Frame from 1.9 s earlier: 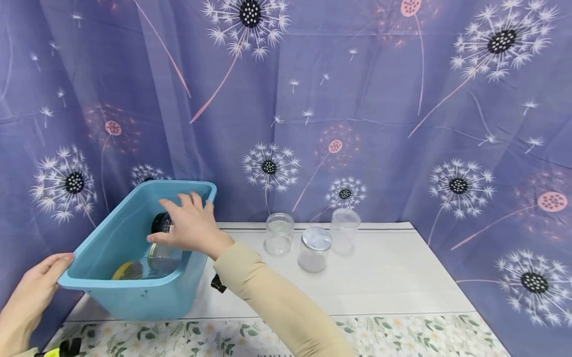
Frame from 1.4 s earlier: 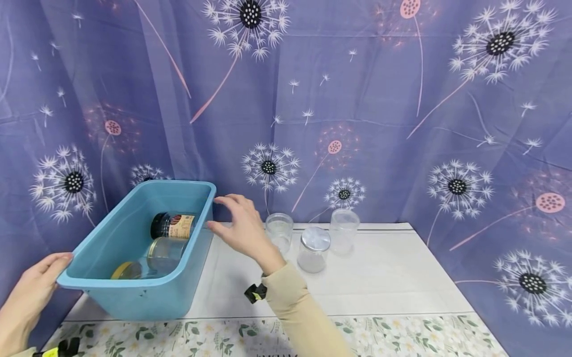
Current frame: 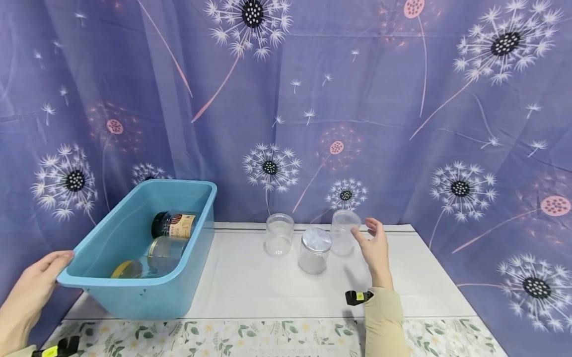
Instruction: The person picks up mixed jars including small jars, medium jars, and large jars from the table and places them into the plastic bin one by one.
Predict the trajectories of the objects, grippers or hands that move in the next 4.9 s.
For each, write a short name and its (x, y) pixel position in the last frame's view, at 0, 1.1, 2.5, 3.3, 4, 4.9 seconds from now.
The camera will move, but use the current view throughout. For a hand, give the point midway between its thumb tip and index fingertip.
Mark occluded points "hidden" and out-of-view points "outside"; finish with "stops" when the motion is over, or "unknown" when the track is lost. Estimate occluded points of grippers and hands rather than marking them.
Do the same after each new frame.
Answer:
tall translucent plastic jar: (344, 232) (345, 230) (362, 224) (359, 215) (314, 215) (251, 238)
right hand: (363, 224) (351, 228) (371, 223) (366, 216) (323, 218) (252, 242)

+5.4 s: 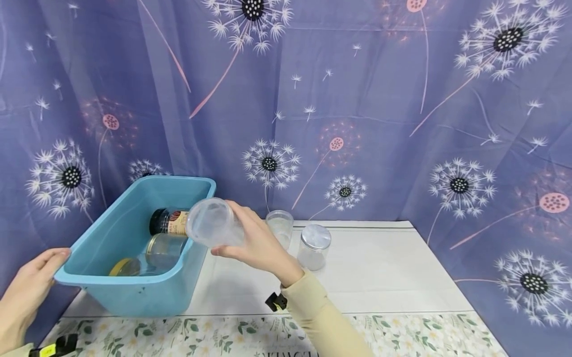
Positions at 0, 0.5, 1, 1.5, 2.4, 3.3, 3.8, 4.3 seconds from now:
tall translucent plastic jar: (216, 224) (167, 211) (131, 225) (138, 237) (137, 242) (161, 221) (166, 222) (166, 222)
right hand: (218, 227) (173, 213) (136, 226) (136, 237) (139, 243) (153, 231) (216, 219) (278, 223)

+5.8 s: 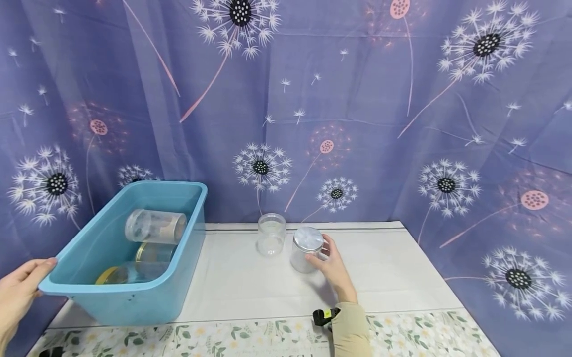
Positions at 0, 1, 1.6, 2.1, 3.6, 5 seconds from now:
clear jar with silver lid: (306, 249) (308, 247) (311, 238) (305, 230) (205, 225) (135, 238)
right hand: (317, 245) (314, 244) (316, 235) (312, 227) (206, 228) (127, 240)

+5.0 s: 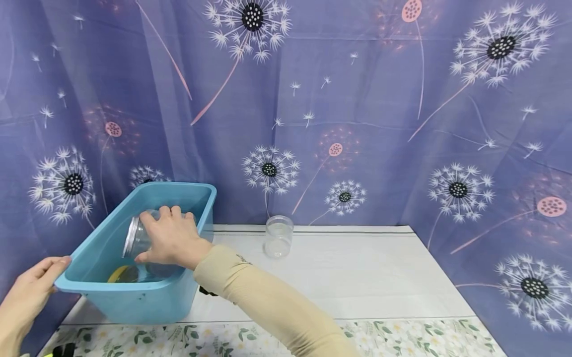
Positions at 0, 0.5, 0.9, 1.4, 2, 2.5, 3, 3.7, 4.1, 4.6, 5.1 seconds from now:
clear jar with silver lid: (147, 238) (152, 238) (153, 238) (161, 246) (166, 246) stops
right hand: (139, 240) (147, 240) (147, 239) (147, 234) (188, 221) (245, 220) (288, 227) (291, 233) (288, 232) stops

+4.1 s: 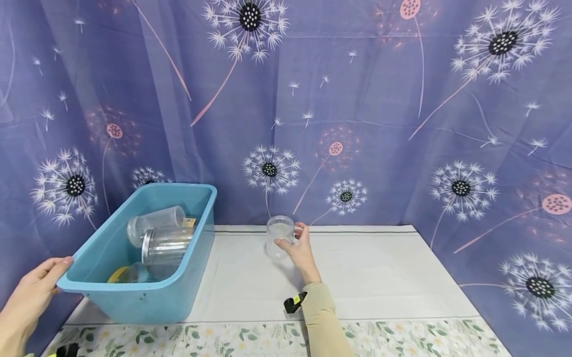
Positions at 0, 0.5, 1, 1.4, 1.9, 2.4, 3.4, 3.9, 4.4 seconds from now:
short clear plastic jar: (280, 236) (280, 236) (280, 235) (281, 233) (278, 224) (265, 220) (183, 226) (137, 245) (134, 255)
right hand: (288, 232) (286, 232) (286, 234) (287, 232) (283, 222) (269, 221) (189, 230) (142, 245) (133, 253)

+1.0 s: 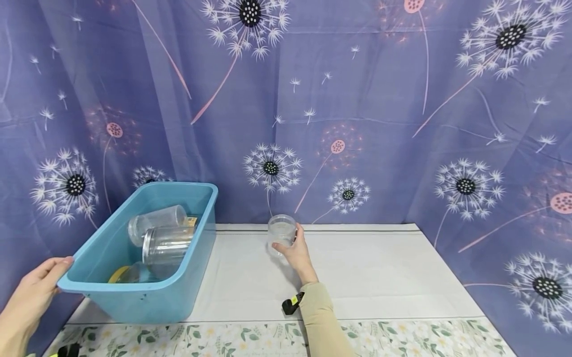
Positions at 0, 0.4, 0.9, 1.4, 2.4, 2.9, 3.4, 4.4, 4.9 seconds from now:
short clear plastic jar: (282, 234) (283, 232) (279, 223) (266, 220) (182, 227) (137, 245) (134, 256) (137, 259) (137, 263)
right hand: (288, 233) (289, 231) (284, 222) (270, 220) (189, 230) (142, 246) (134, 253) (136, 253) (136, 249)

